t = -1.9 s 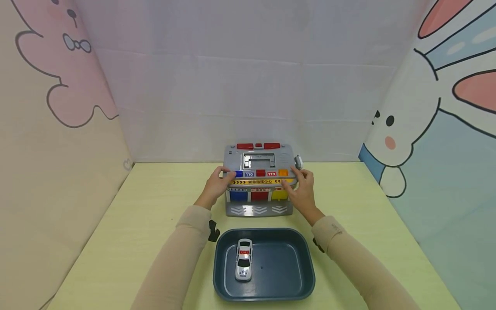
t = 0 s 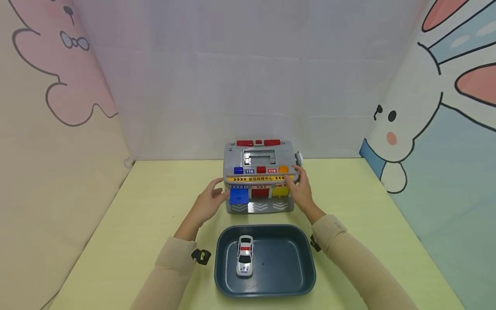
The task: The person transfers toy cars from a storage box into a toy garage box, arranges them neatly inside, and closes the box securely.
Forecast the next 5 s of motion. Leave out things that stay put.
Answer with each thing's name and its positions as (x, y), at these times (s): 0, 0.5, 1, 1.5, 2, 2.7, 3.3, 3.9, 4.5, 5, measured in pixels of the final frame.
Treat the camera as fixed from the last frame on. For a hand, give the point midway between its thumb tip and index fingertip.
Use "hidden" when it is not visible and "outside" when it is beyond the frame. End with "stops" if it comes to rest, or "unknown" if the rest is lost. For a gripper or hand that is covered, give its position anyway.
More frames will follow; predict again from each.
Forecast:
white toy police car: (245, 256) (245, 256) (245, 256) (245, 256) (246, 254) (247, 253) (249, 253) (247, 240) (235, 227) (226, 221)
left hand: (225, 185) (224, 193) (232, 209) (245, 241) (250, 250) (250, 251) (251, 249) (245, 235) (231, 223) (221, 217)

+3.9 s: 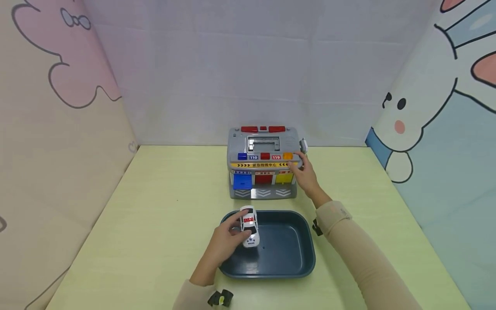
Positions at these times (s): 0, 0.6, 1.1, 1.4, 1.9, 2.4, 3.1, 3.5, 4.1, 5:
white toy police car: (250, 226) (238, 213) (230, 207) (226, 206) (225, 198) (231, 198) (238, 199) (239, 200) (241, 200) (243, 197)
left hand: (248, 222) (235, 209) (224, 203) (221, 201) (220, 193) (227, 193) (232, 192) (233, 194) (235, 190) (235, 185)

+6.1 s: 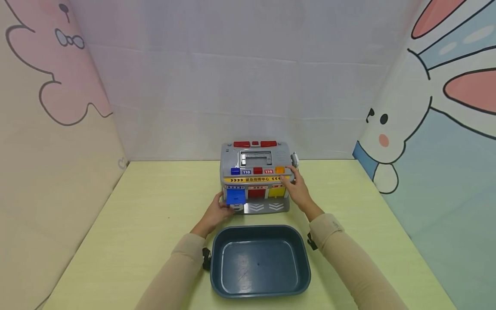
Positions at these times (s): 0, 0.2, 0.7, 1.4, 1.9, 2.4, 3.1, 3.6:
left hand: (228, 201) (228, 200) (228, 197) (227, 195) (225, 196) (220, 188) (227, 181) (227, 182)

